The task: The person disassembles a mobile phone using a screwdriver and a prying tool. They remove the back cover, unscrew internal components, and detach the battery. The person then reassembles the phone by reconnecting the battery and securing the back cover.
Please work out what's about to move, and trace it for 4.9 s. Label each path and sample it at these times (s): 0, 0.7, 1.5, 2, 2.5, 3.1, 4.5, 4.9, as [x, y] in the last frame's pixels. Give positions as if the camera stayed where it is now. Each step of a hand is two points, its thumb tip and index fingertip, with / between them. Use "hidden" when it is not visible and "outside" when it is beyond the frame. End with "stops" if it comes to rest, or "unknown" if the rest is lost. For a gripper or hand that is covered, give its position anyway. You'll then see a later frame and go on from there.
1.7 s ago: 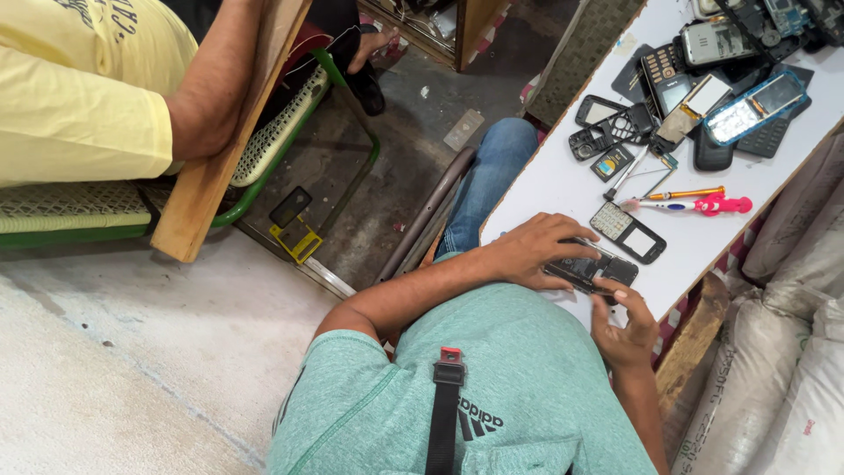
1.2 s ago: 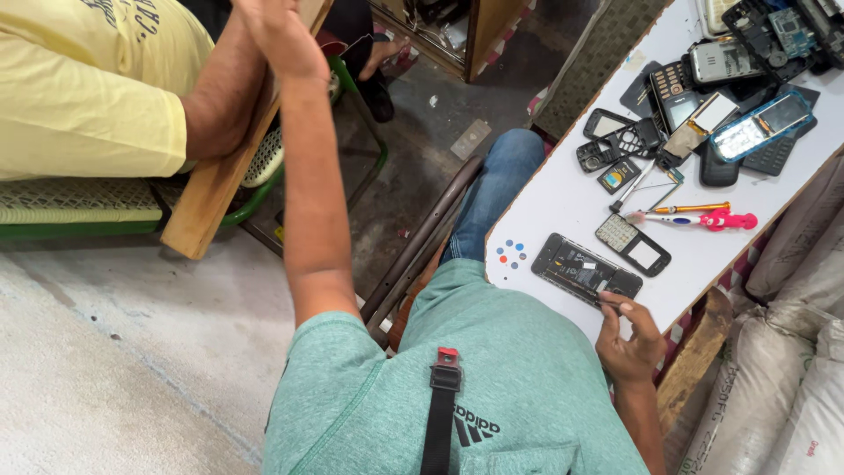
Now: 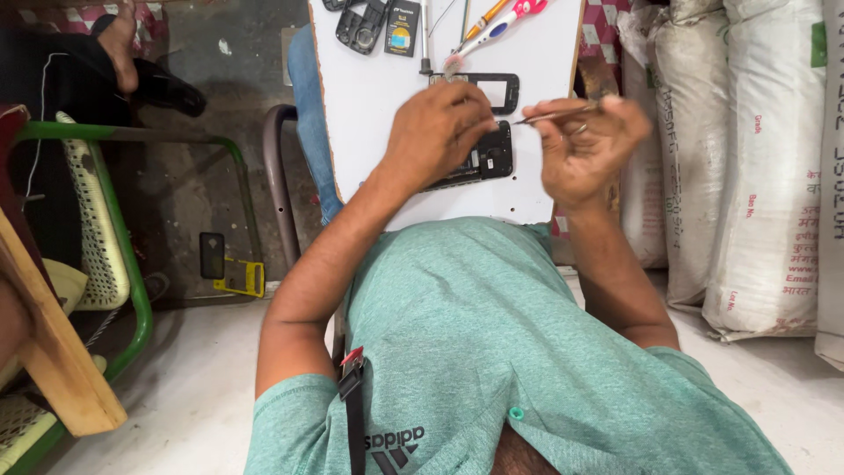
copper-colored screwdriver: [561, 113] [574, 144] [536, 159] [561, 131] [512, 111] [490, 116] hidden hidden
black inner cover plate: [493, 150] [493, 150] [494, 143] [494, 144] [490, 149] [479, 148] [480, 175] [480, 175]
left hand: [493, 126]/[487, 118] [455, 197]/[461, 135] [454, 197]/[447, 140] [462, 195]/[455, 129] [491, 190]/[465, 106] [487, 185]/[458, 100] [483, 193]/[460, 128] [484, 192]/[463, 128]
right hand: [540, 122]/[599, 99] [559, 151]/[577, 111] [499, 169]/[513, 139] [555, 139]/[554, 125] [500, 125]/[536, 100] [482, 124]/[514, 110] [470, 143]/[479, 129] [467, 147]/[483, 127]

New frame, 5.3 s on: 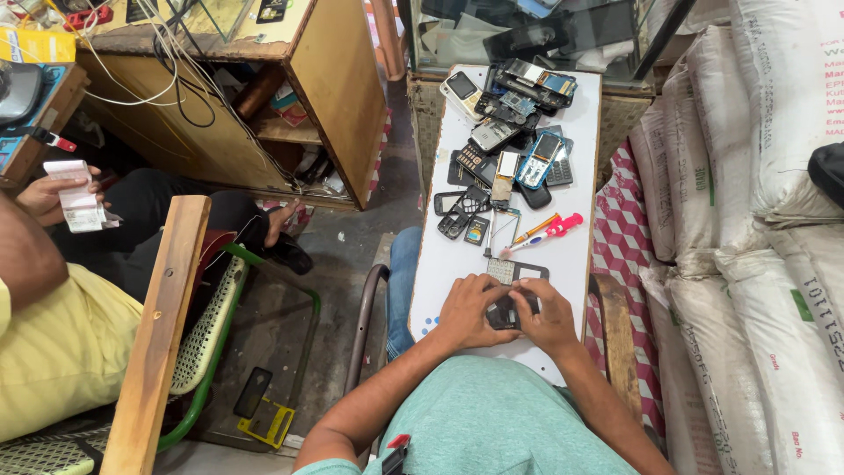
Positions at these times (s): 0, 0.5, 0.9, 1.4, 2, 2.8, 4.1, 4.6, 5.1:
opened black smartphone: [501, 311] [506, 312] [512, 316] [507, 316] [502, 319] [504, 322] [503, 333] [501, 350] [501, 350]
copper-colored screwdriver: hidden hidden [557, 283] [573, 277] [571, 280] [570, 281] [558, 303] [554, 297] [546, 298]
black inner cover plate: [517, 306] [517, 306] [531, 305] [527, 287] [516, 253] [526, 283] stops
phone motherboard: hidden hidden hidden [530, 312] [531, 313] [531, 313] [532, 326] [533, 353] [533, 353]
left hand: [516, 337]/[514, 287] [523, 338]/[511, 294] [522, 336]/[516, 294] [509, 299]/[509, 292] [501, 254]/[497, 245] [486, 305]/[490, 296] [494, 309]/[500, 304] [502, 313]/[506, 309] [505, 310]/[502, 303]
right hand: [512, 298]/[525, 281] [530, 292]/[547, 279] [550, 286]/[577, 276] [569, 279]/[603, 270] [565, 281]/[596, 270] [567, 282]/[598, 269] [541, 299]/[545, 291] [517, 309]/[550, 301] [518, 310]/[546, 294]

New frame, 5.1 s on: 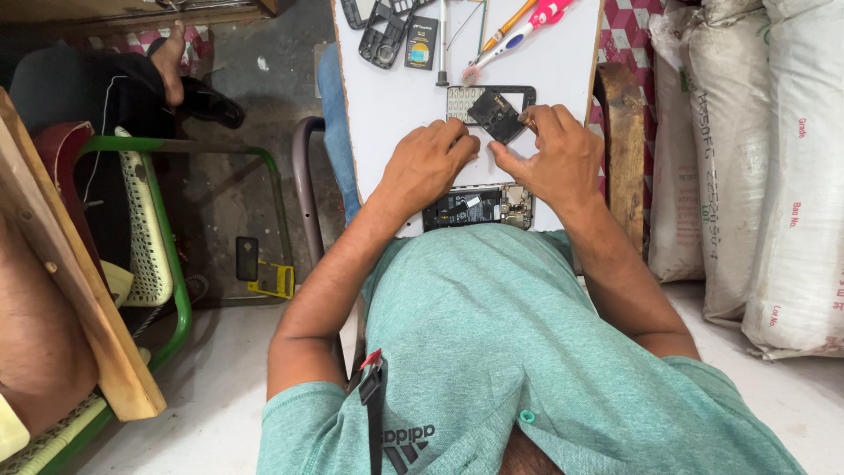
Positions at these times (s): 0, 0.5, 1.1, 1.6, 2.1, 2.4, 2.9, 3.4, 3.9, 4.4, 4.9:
opened black smartphone: [476, 210] [476, 210] [476, 210] [486, 199] [477, 202] [441, 177] [402, 145] [436, 140] [436, 139] [440, 143] [446, 155]
copper-colored screwdriver: [527, 120] [553, 118] [586, 114] [585, 119] [569, 100] [522, 77] [485, 74] [496, 70] [505, 69] stops
phone motherboard: [516, 206] [516, 206] [516, 206] [518, 197] [507, 196] [466, 150] [397, 101] [425, 100] [423, 100] [428, 105] [443, 115]
left hand: [474, 156]/[470, 147] [486, 120]/[480, 113] [468, 117]/[471, 107] [475, 215]/[471, 175] [471, 202]/[458, 191] [420, 171]/[421, 168] [391, 149]/[397, 111] [433, 153]/[444, 111] [439, 149]/[447, 111] [442, 153]/[451, 114] [447, 157]/[458, 124]
right hand: [493, 147]/[528, 118] [510, 137]/[536, 97] [539, 128]/[561, 104] [542, 128]/[564, 106] [571, 108]/[560, 94] [533, 83]/[523, 70] [509, 68]/[487, 65] [522, 73]/[508, 72] [580, 92]/[573, 90] [580, 92]/[572, 85] [504, 116]/[503, 99]

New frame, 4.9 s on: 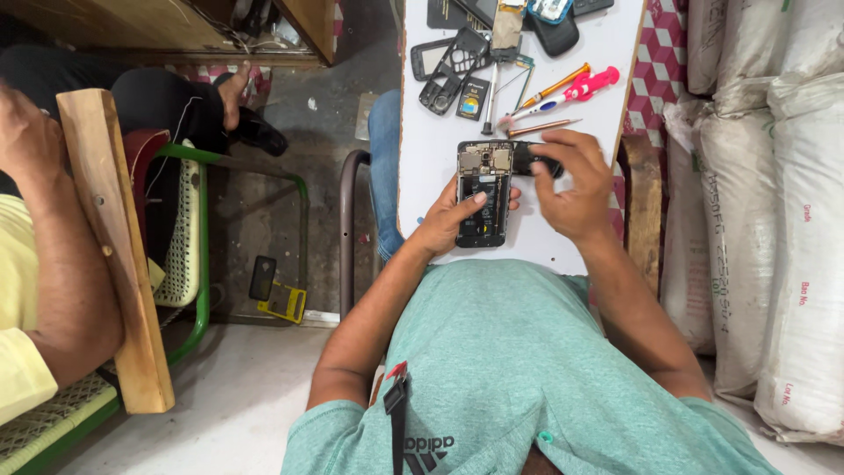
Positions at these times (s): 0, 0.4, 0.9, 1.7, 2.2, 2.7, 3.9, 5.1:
phone motherboard: [484, 160] [483, 160] [489, 162] [495, 167] stops
left hand: [484, 195]/[495, 169] [487, 198]/[498, 170] [489, 202]/[501, 172] [480, 190]/[503, 172] [447, 200]/[498, 166] [468, 231]/[491, 158] [471, 224]/[497, 170] [484, 230]/[501, 173]
right hand: [539, 166]/[540, 151] [512, 159]/[511, 144] [520, 151]/[513, 138] [601, 142]/[587, 125] [582, 135]/[579, 123] [521, 182]/[521, 166] [502, 179]/[503, 169] [513, 188]/[499, 178]

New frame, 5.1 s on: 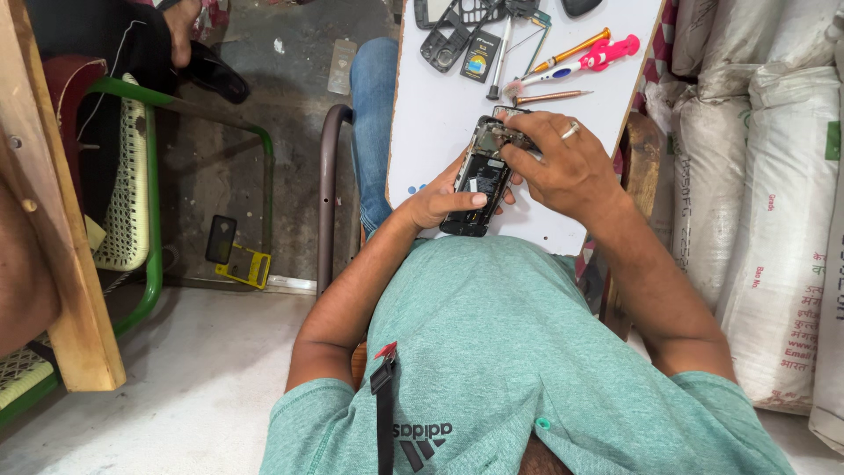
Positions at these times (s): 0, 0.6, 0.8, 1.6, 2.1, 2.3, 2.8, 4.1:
opened black smartphone: [480, 178] [482, 193] [482, 195] [483, 195] [482, 192] [482, 192] [458, 178] [474, 197]
phone motherboard: [493, 139] [497, 174] [497, 179] [491, 199] [489, 194] [490, 195] [460, 171] [481, 197]
left hand: [483, 202]/[501, 141] [469, 171]/[520, 144] [473, 183]/[521, 150] [466, 203]/[519, 153] [462, 196]/[518, 151] [460, 196]/[513, 153] [421, 166]/[491, 148] [440, 186]/[508, 186]
right hand: [519, 159]/[507, 147] [509, 191]/[513, 189] [510, 199]/[512, 200] [500, 209]/[514, 205] [513, 202]/[523, 203] [518, 201]/[526, 202] [529, 195]/[536, 194] [509, 201]/[519, 199]

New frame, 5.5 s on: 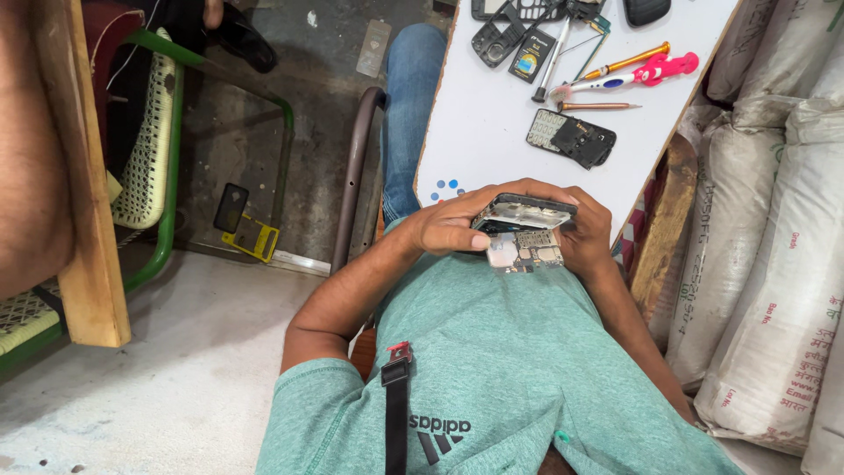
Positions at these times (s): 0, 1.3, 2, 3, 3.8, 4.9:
opened black smartphone: [522, 220] [499, 199] [503, 200] [530, 196] [530, 196] [518, 179]
phone motherboard: [525, 251] [500, 195] [525, 194] [540, 210] [534, 215] [532, 194]
left hand: [483, 248]/[560, 198] [464, 181]/[534, 179] [505, 171]/[550, 175] [534, 243]/[548, 158] [535, 235]/[544, 174] [520, 214]/[545, 161]
right hand: [532, 216]/[542, 203] [535, 204]/[539, 205] [588, 196]/[594, 181] [553, 213]/[548, 200] [539, 218]/[540, 208] [652, 72]/[643, 62]

